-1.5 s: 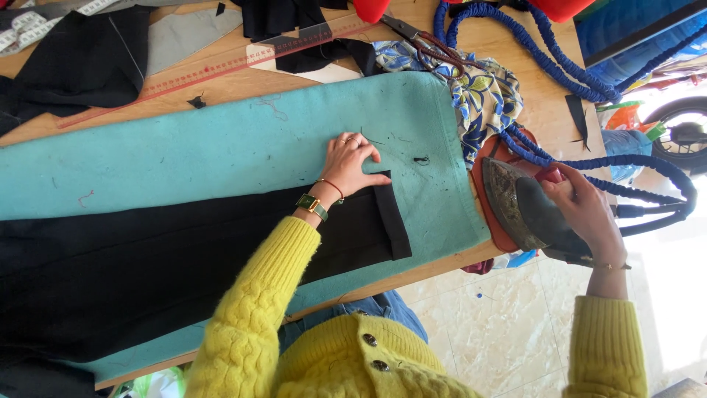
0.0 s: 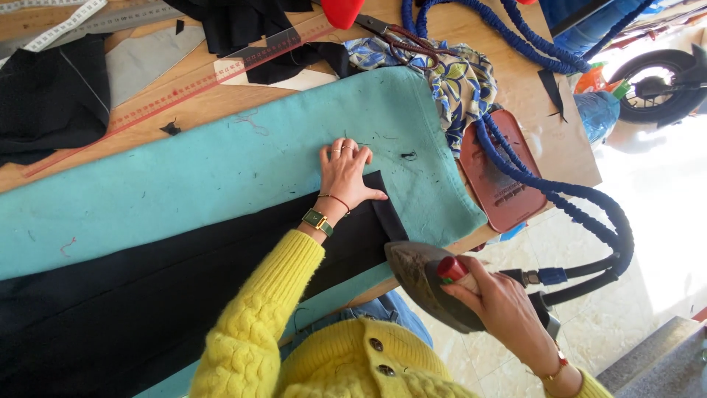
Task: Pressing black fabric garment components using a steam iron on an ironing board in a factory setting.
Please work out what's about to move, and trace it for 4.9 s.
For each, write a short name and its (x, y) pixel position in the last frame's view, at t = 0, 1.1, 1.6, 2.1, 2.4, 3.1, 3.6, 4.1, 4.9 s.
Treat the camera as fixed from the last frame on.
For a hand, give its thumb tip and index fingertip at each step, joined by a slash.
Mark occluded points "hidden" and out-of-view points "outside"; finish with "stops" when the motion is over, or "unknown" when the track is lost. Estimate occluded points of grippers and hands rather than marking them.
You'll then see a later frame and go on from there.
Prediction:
steam iron with red handle: (455, 287) (400, 201) (422, 235) (402, 216) (401, 219) (412, 222) (426, 231) (409, 218) (521, 218)
left hand: (387, 198)/(365, 165) (345, 165)/(337, 161) (275, 259)/(251, 229) (269, 260)/(246, 230) stops
right hand: (446, 290)/(454, 262) (385, 183)/(401, 172) (412, 227)/(428, 217) (392, 203)/(411, 189) (391, 210)/(407, 193) (406, 218)/(420, 197) (421, 224)/(438, 208) (401, 210)/(419, 195) (537, 194)/(536, 191)

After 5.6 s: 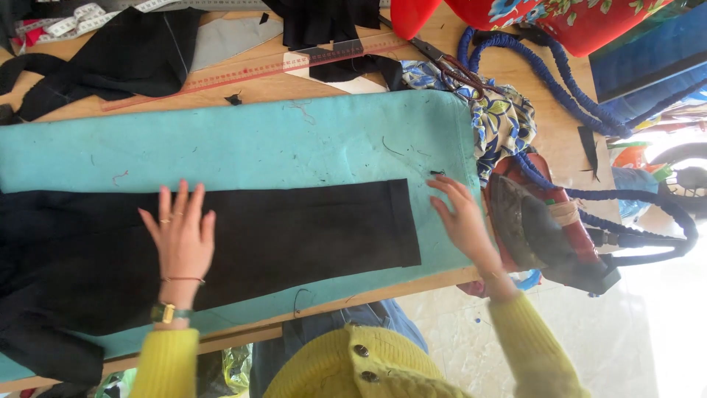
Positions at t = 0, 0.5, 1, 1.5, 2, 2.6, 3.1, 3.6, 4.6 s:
steam iron with red handle: (544, 232) (544, 232) (544, 232) (544, 232) (535, 223) (463, 201) (396, 180) (406, 180) (412, 185)
black trousers: (182, 256) (135, 220) (181, 235) stops
left hand: (214, 215)/(204, 188) (80, 183)/(85, 180) (178, 293)/(162, 280) (344, 235)/(343, 204) (378, 210)/(377, 177) (271, 221)/(254, 188) (267, 216)/(256, 187) (253, 216)/(242, 189) (255, 217)/(242, 189)
right hand: (435, 200)/(430, 184) (417, 151)/(421, 148) (402, 242)/(401, 235) (413, 250)/(413, 232) (542, 216)/(573, 197) (465, 189)/(473, 180) (397, 181)/(406, 168) (408, 181)/(419, 170) (410, 184)/(421, 169)

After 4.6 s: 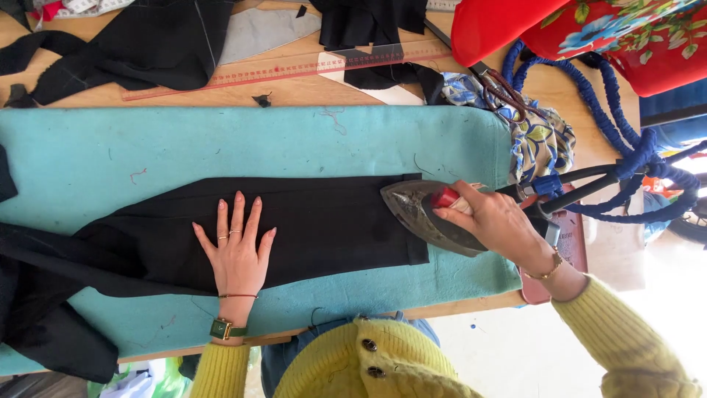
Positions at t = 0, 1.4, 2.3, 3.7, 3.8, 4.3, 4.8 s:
steam iron with red handle: (442, 216) (451, 269) (440, 215) (550, 255) (538, 254) stops
black trousers: (190, 241) (190, 241) (190, 241) (190, 241) (190, 241) (130, 234) (67, 226)
left hand: (273, 229)/(262, 200) (408, 210)/(418, 188) (247, 201)/(233, 170) (254, 208)/(229, 181) (260, 228)/(233, 201) (119, 306)/(77, 291) outside
right hand: (440, 215)/(453, 198) (441, 275)/(463, 263) (434, 198)/(455, 196) (567, 228)/(587, 225) (544, 221)/(580, 211) (368, 246)/(328, 236) (450, 148)/(445, 140)

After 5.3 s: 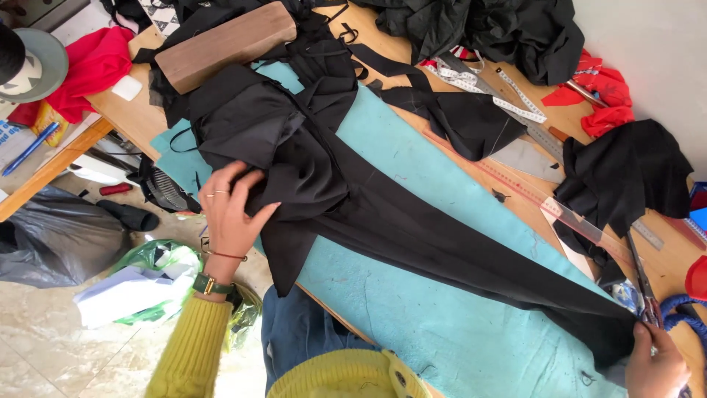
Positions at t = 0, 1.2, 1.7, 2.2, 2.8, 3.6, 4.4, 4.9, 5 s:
black trousers: (359, 205) (248, 163) (281, 158) (326, 150) (322, 177) (366, 199) (388, 248) (426, 275) (426, 275)
left hand: (279, 200)/(260, 178) (246, 216)/(258, 204) unknown
right hand: (641, 325)/(644, 324) (354, 149)/(339, 125) (348, 142)/(343, 119) (613, 306)/(612, 297) (575, 338)/(584, 330) (593, 338)/(610, 341) (560, 396)/(562, 392) (499, 387)/(520, 363) (500, 397)/(520, 371)

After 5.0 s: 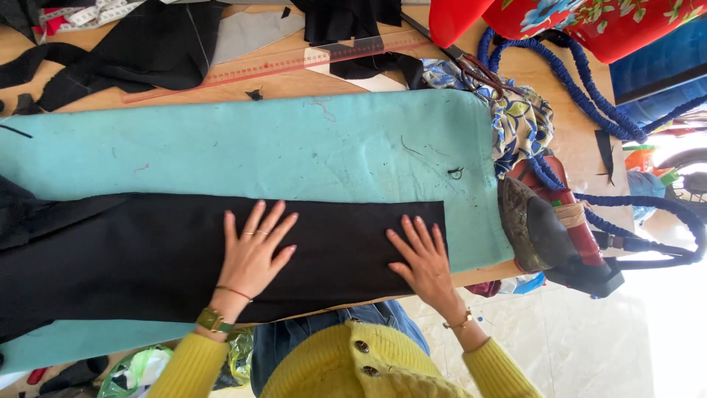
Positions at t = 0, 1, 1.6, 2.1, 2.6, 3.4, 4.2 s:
steam iron with red handle: (550, 230) (527, 242) (589, 271) (445, 225) (389, 209) (328, 217) (341, 209)
left hand: (290, 248)/(295, 216) (351, 284)/(349, 254) (359, 286)/(356, 251) (353, 287)/(347, 255) (280, 216)/(252, 191) (152, 213)/(118, 191) (140, 213)/(116, 192)
right hand: (390, 265)/(390, 231) (526, 229)/(533, 203) (602, 234)/(617, 223) (442, 240)/(454, 213) (381, 218)/(396, 196) (300, 230)/(323, 205) (321, 221)/(340, 183)

